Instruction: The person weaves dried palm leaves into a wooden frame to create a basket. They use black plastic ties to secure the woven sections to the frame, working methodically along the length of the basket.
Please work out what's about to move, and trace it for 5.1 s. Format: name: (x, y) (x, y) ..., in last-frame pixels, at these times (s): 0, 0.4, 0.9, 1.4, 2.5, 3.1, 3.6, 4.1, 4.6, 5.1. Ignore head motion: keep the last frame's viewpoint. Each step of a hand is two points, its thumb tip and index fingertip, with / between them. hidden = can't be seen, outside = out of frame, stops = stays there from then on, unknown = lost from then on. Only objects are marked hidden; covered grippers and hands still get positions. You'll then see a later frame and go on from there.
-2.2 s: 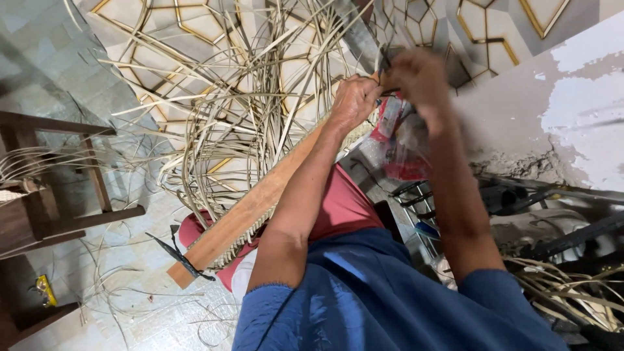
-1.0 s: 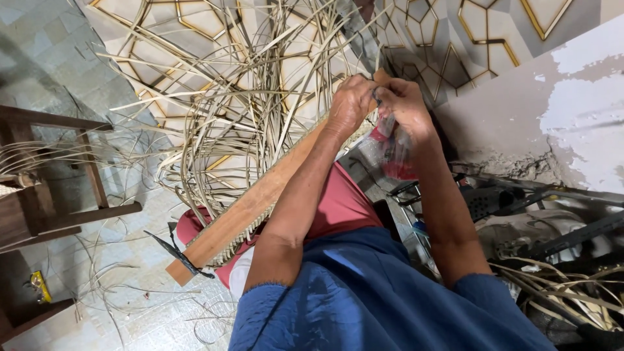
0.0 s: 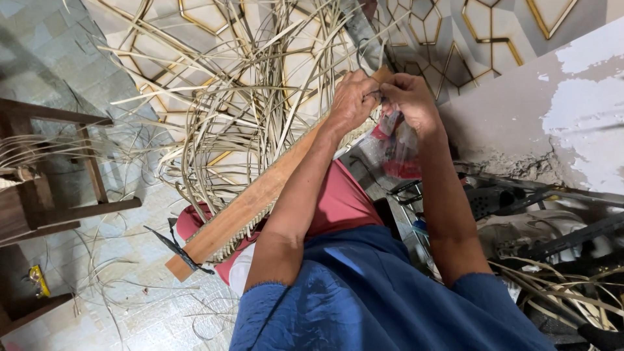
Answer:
wooden frame with woven palm leaves: (279, 174) (279, 174) (279, 174) (279, 174) (279, 174) (279, 174) (279, 174) (274, 186) (270, 189) (295, 196)
black plastic tie: (374, 92) (376, 91) (379, 92) (375, 92) (377, 90) (378, 92) (376, 91) (361, 105) (365, 107) (392, 121)
left hand: (372, 98)/(374, 94) (374, 95)/(378, 83) (376, 99)/(375, 98) (374, 91)/(379, 85) (378, 94)/(371, 96) (361, 93)/(359, 90) (347, 112)/(347, 110) (319, 233)/(317, 236) (289, 229)/(288, 220) (290, 228)/(287, 215)
right hand: (378, 87)/(381, 94) (378, 89)/(381, 94) (381, 86)/(382, 91) (378, 90)/(381, 94) (376, 88)/(377, 91) (406, 86)/(410, 96) (403, 93)/(415, 93) (305, 175)/(292, 151) (298, 184)/(284, 150) (313, 195)/(309, 174)

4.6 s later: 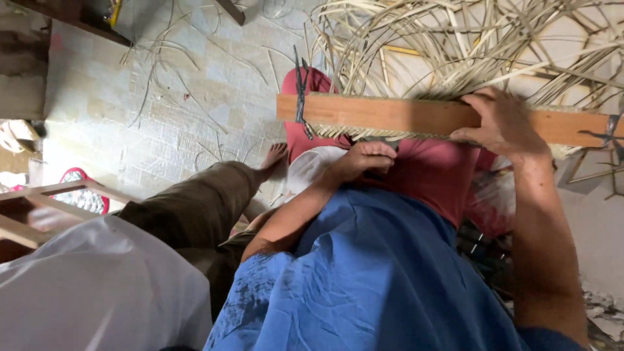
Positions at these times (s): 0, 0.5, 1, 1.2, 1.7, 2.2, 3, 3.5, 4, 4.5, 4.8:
wooden frame with woven palm leaves: (449, 119) (453, 144) (489, 92) outside (467, 82) (453, 92) (455, 98) (458, 112) (458, 109) (455, 104) (439, 109)
black plastic tie: (610, 134) (610, 168) (622, 152) outside outside (623, 134) (620, 137) outside (621, 145) (618, 139) (602, 150)
left hand: (389, 162)/(394, 155) (389, 162)/(396, 150) (360, 142)/(360, 139) (370, 104)/(383, 51) (334, 122)/(348, 99) (329, 112)/(340, 86) (329, 59)/(339, 65) (325, 84)/(332, 71) (334, 68)/(333, 65) (339, 68)/(333, 57) (335, 76)/(316, 52)
right hand: (449, 137)/(464, 97) (440, 156)/(454, 137) (528, 85)/(519, 76) (587, 47)/(610, 6) (472, 96)/(484, 76) (450, 112)/(472, 89) (450, 116)/(471, 94) (435, 126)/(469, 97) (435, 124)/(461, 100) (422, 133)/(430, 131) (443, 127)/(436, 126)

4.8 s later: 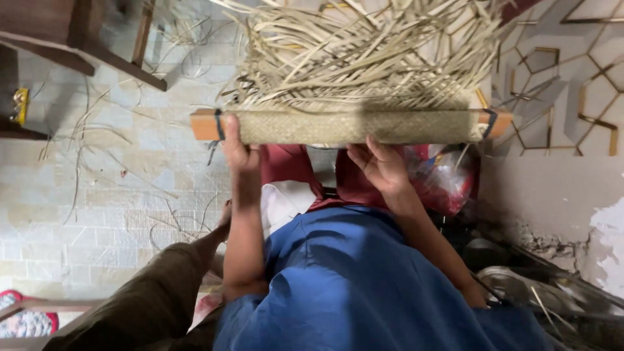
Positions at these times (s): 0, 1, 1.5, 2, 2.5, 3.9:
wooden frame with woven palm leaves: (353, 126) (324, 143) (400, 125) (406, 137) (409, 147) (402, 82)
black plastic tie: (489, 123) (457, 148) (559, 135) (549, 95) (564, 73) (592, 61)
left hand: (256, 121)/(233, 104) (183, 117)/(200, 95) (285, 125)/(298, 127) (348, 143)/(330, 99) outside (336, 85)/(333, 110)
right hand: (368, 137)/(363, 138) (365, 164)/(370, 149) (415, 129)/(418, 128) (425, 135)/(421, 124) (438, 136)/(430, 117) (432, 68)/(419, 68)

